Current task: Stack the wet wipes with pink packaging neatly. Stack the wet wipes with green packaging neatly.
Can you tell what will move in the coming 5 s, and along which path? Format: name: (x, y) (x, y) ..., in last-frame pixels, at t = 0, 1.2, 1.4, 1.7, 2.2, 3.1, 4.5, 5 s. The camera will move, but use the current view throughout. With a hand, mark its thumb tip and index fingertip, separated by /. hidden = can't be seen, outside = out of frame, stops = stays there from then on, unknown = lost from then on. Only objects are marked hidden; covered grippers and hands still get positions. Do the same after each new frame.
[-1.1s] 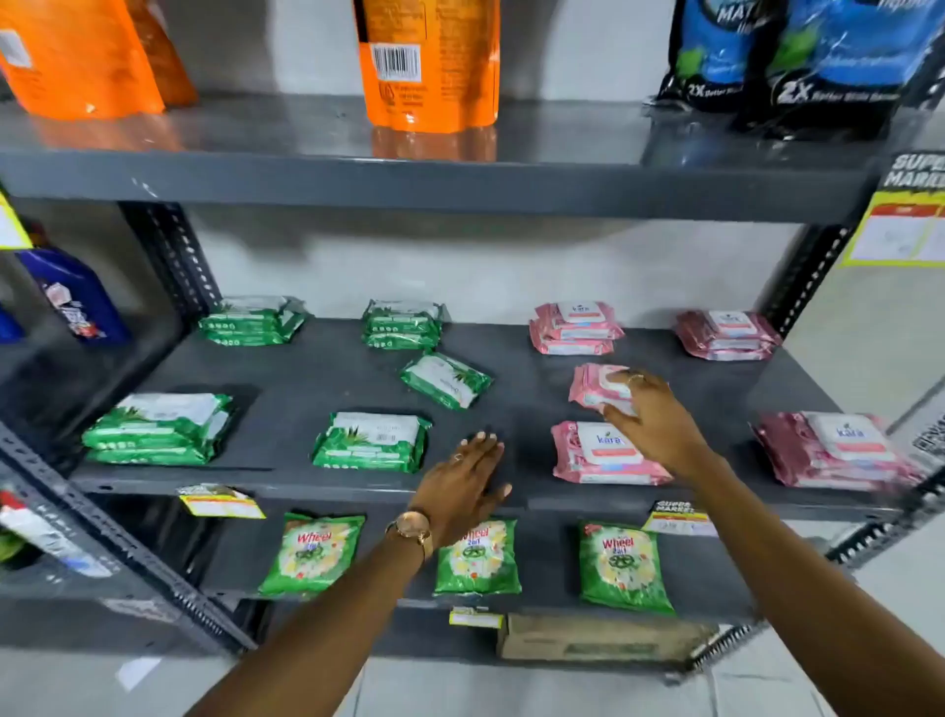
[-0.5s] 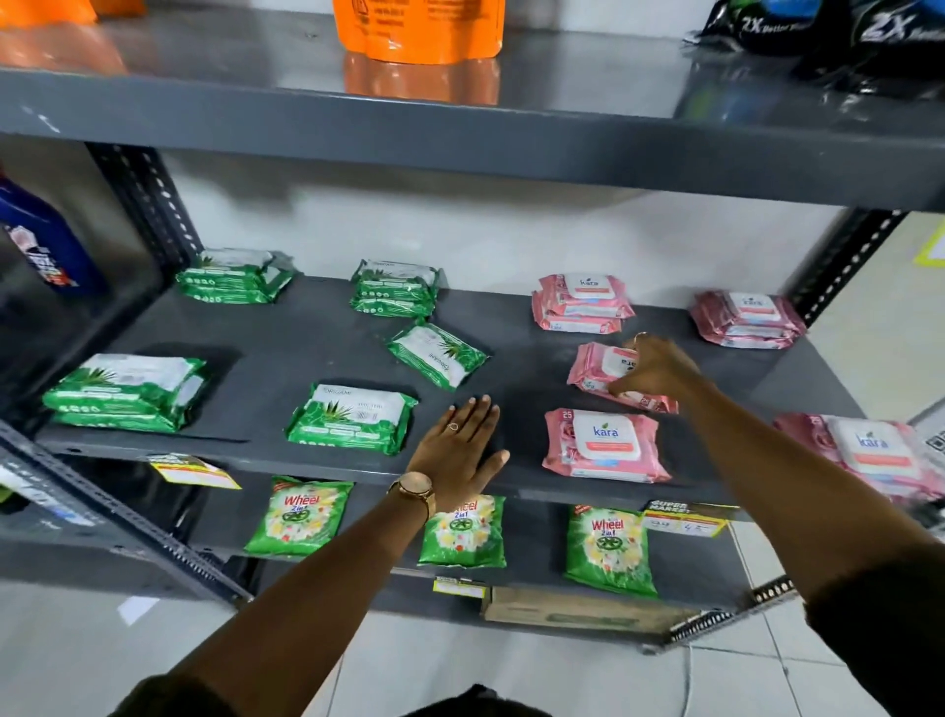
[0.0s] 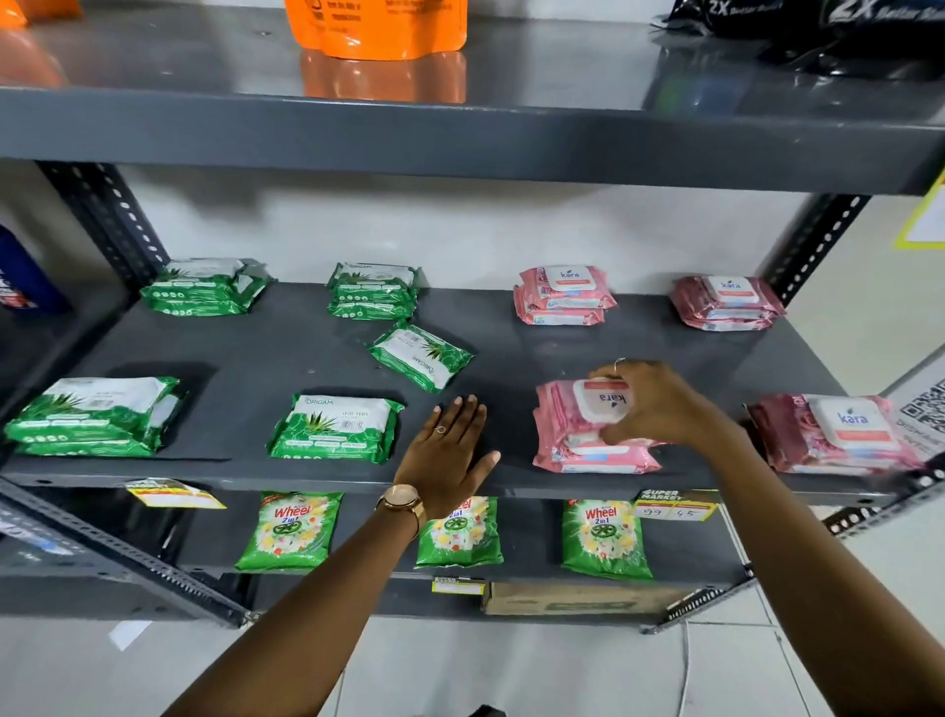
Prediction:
green wet wipes pack: (421, 356) (421, 356) (421, 356) (421, 356) (421, 356) (368, 339) (318, 412) (319, 409)
left hand: (494, 450)/(480, 401) (494, 453)/(480, 405) (493, 453)/(480, 404) (493, 453)/(479, 404) (429, 467)/(428, 415) (256, 413)/(260, 378) stops
right hand: (602, 445)/(595, 382) (602, 448)/(591, 388) (589, 448)/(597, 388) (597, 452)/(597, 382) (513, 406)/(533, 346) (369, 368)/(403, 313) (320, 442)/(324, 377) (305, 447)/(342, 399)

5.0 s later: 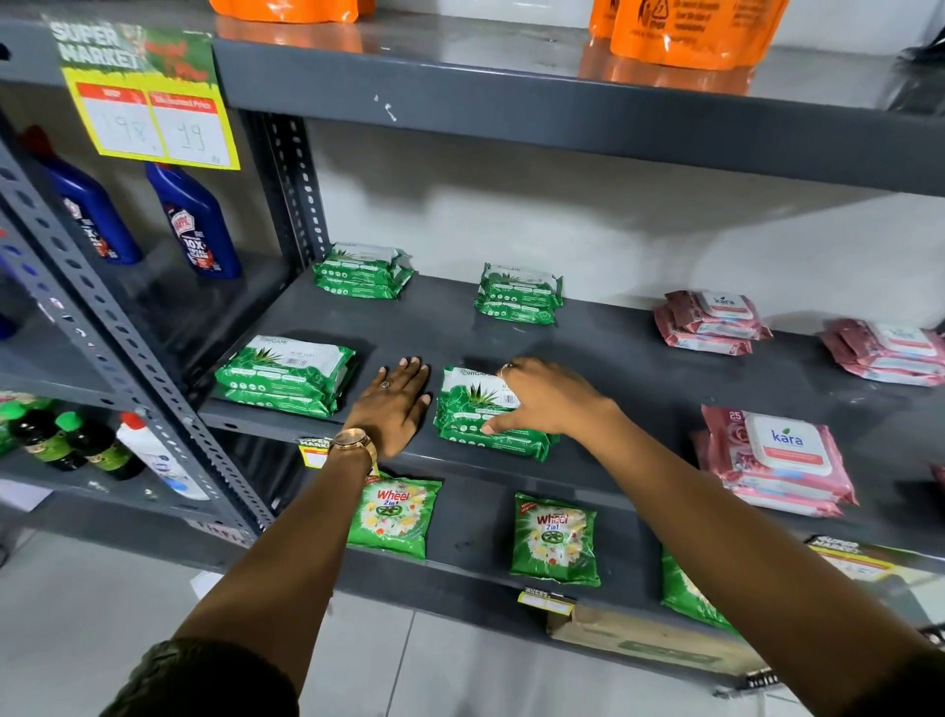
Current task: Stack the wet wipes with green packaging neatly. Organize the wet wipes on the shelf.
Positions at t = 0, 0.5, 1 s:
left hand: (425, 395)/(423, 362) (424, 397)/(423, 363) (535, 386)/(529, 349)
right hand: (486, 432)/(514, 391) (486, 431)/(520, 398) (714, 387)/(744, 385)

